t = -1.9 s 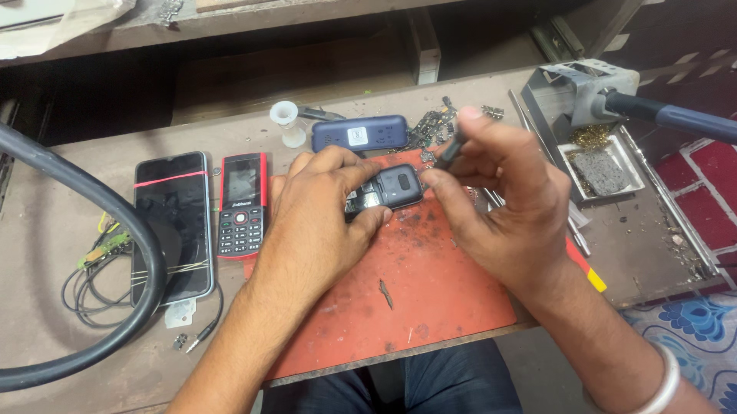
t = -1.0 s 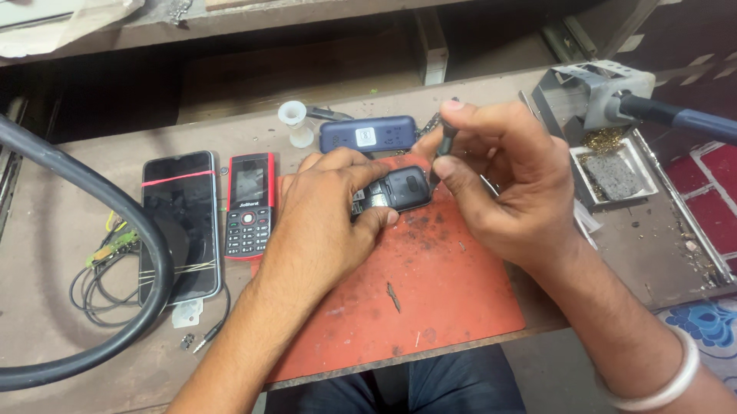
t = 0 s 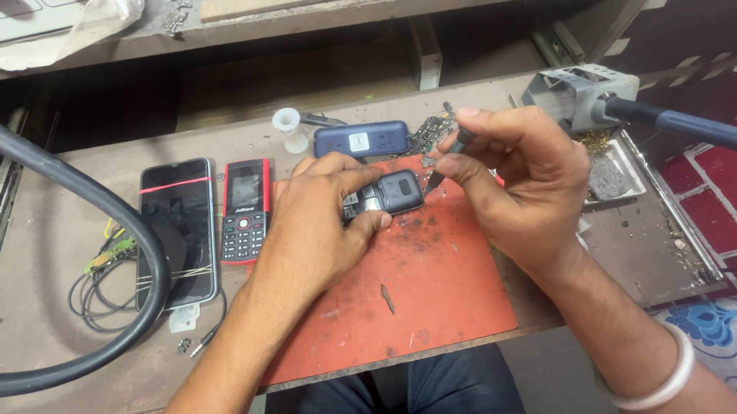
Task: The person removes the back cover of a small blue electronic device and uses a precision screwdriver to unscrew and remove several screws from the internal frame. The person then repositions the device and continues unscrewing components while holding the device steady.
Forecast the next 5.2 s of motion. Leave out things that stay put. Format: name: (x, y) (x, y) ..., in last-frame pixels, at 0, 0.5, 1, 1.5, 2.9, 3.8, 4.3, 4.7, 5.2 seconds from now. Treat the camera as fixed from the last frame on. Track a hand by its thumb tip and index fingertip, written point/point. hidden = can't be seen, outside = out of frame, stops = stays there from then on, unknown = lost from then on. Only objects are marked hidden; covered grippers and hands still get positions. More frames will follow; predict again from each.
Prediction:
right hand: (443, 160)/(464, 123) (436, 157)/(467, 110) (453, 154)/(478, 110) (442, 157)/(472, 114) (455, 157)/(468, 125) (448, 155)/(470, 107) (446, 157)/(464, 109) (444, 160)/(469, 111) (440, 156)/(461, 96)

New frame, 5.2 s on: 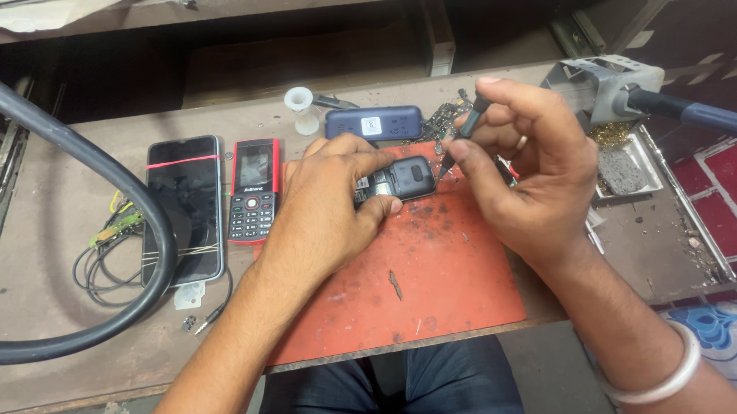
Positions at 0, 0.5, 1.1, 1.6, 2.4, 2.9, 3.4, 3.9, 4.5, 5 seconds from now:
black and teal precision screwdriver: (463, 136) (479, 126) (508, 112) (518, 110) (520, 110) (516, 111) (514, 112) (512, 112) (500, 118) (504, 117)
left hand: (401, 208)/(394, 158) (399, 208)/(396, 155) (413, 193)/(427, 197) (437, 178)/(420, 186) (443, 178)/(431, 175) (411, 196)/(426, 179) (389, 150)/(386, 119) (375, 116)/(389, 109) (411, 211)/(408, 151) (415, 205)/(413, 147)
right hand: (458, 139)/(485, 75) (468, 135)/(518, 72) (500, 113)/(562, 55) (510, 112)/(577, 48) (514, 113)/(577, 51) (513, 114)/(573, 53) (509, 114)/(571, 51) (507, 118)/(570, 52) (496, 129)/(554, 72) (497, 118)/(561, 65)

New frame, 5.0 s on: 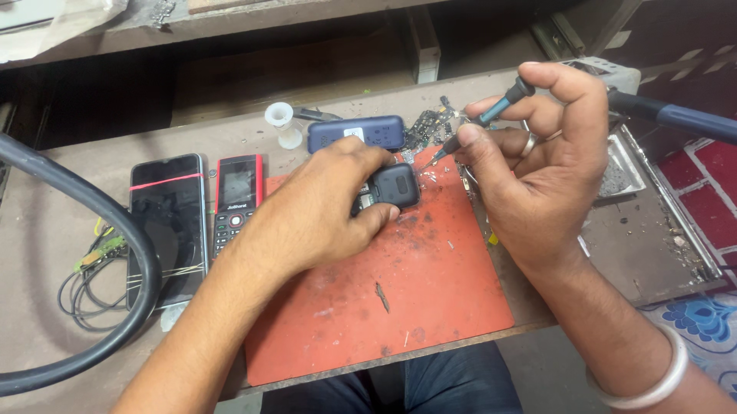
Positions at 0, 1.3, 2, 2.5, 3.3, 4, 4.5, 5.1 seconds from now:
small dark phone with open back: (371, 193) (419, 106) (367, 185) (362, 198) stops
black and teal precision screwdriver: (476, 124) (524, 100) (472, 124) (459, 129) (444, 133) (415, 126) stops
left hand: (395, 214)/(391, 156) (426, 128)/(420, 88) (383, 218)/(391, 145) (385, 239)/(390, 165) (385, 236)/(390, 165) (385, 233)/(390, 165) (386, 221)/(393, 165) (385, 224)/(394, 168)
right hand: (469, 125)/(525, 72) (520, 105)/(599, 65) (472, 135)/(525, 73) (452, 138)/(500, 76) (436, 143)/(470, 95) (395, 131)/(416, 82) (408, 128)/(427, 88) (401, 124)/(419, 83)

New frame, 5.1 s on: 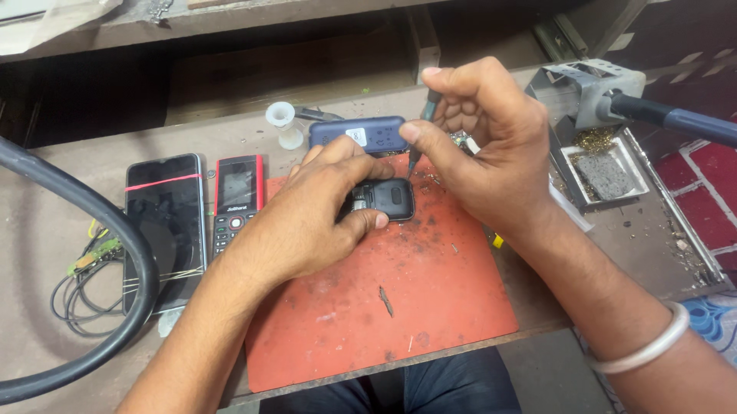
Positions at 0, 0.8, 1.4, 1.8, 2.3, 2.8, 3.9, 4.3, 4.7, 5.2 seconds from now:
black and teal precision screwdriver: (423, 127) (431, 134) (435, 131) (436, 130) (436, 133) (435, 131) (422, 133) (428, 131) (424, 134) (432, 133)
right hand: (407, 125)/(426, 83) (421, 126)/(440, 96) (435, 122)/(452, 83) (424, 121)/(449, 80) (424, 131)/(454, 88) (428, 127)/(448, 91) (417, 134)/(434, 91) (429, 135)/(443, 91) (425, 132)/(433, 86) (439, 124)/(452, 89)

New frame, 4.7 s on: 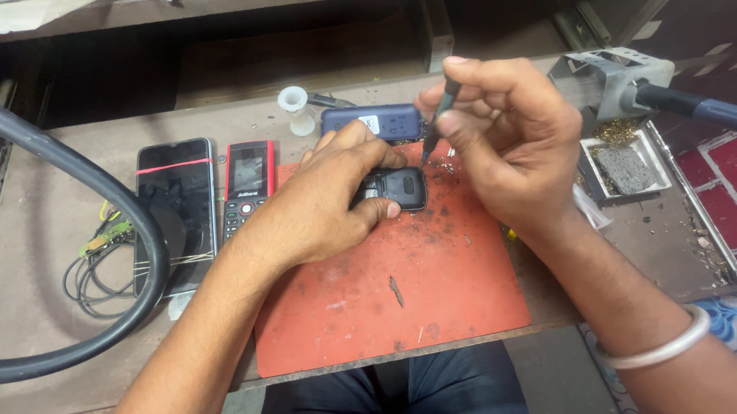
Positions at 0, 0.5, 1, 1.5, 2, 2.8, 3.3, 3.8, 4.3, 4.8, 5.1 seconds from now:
black and teal precision screwdriver: (439, 118) (447, 118) (450, 122) (456, 119) (455, 119) (447, 112) (450, 116) stops
right hand: (440, 117)/(451, 68) (455, 109)/(470, 71) (443, 109)/(469, 67) (463, 98)/(483, 69) (468, 110)/(484, 77) (457, 117)/(474, 71) (451, 109)/(472, 62) (447, 99)/(471, 50) (449, 112)/(476, 53) (456, 128)/(471, 70) (449, 114)/(472, 60)

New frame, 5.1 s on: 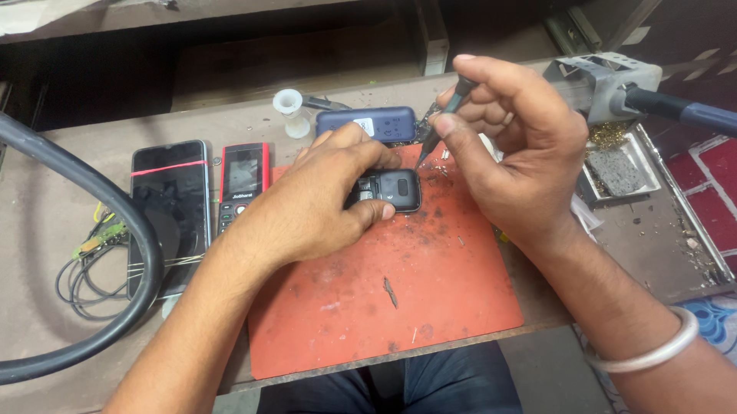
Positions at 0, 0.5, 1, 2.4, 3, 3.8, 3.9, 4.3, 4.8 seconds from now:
small dark phone with open back: (371, 191) (394, 197) (394, 197) (376, 193) (374, 166) (368, 184) (375, 178) (371, 182) (369, 186)
black and teal precision screwdriver: (443, 120) (482, 93) (498, 86) (507, 87) (506, 88) (505, 89) (506, 89) (499, 91) (409, 153)
left hand: (390, 215)/(393, 167) (396, 164)/(407, 166) (391, 163)/(405, 168) (386, 226)/(400, 153) (386, 192)/(411, 113) (363, 158)/(370, 133) (359, 160)/(356, 137) (368, 214)/(345, 151) (363, 217)/(350, 165)
right hand: (440, 117)/(462, 64) (488, 89)/(523, 32) (505, 84)/(540, 32) (509, 82)/(549, 21) (509, 82)/(543, 28) (507, 82)/(545, 31) (509, 80)/(545, 35) (501, 78)/(550, 34) (402, 159)/(446, 95)

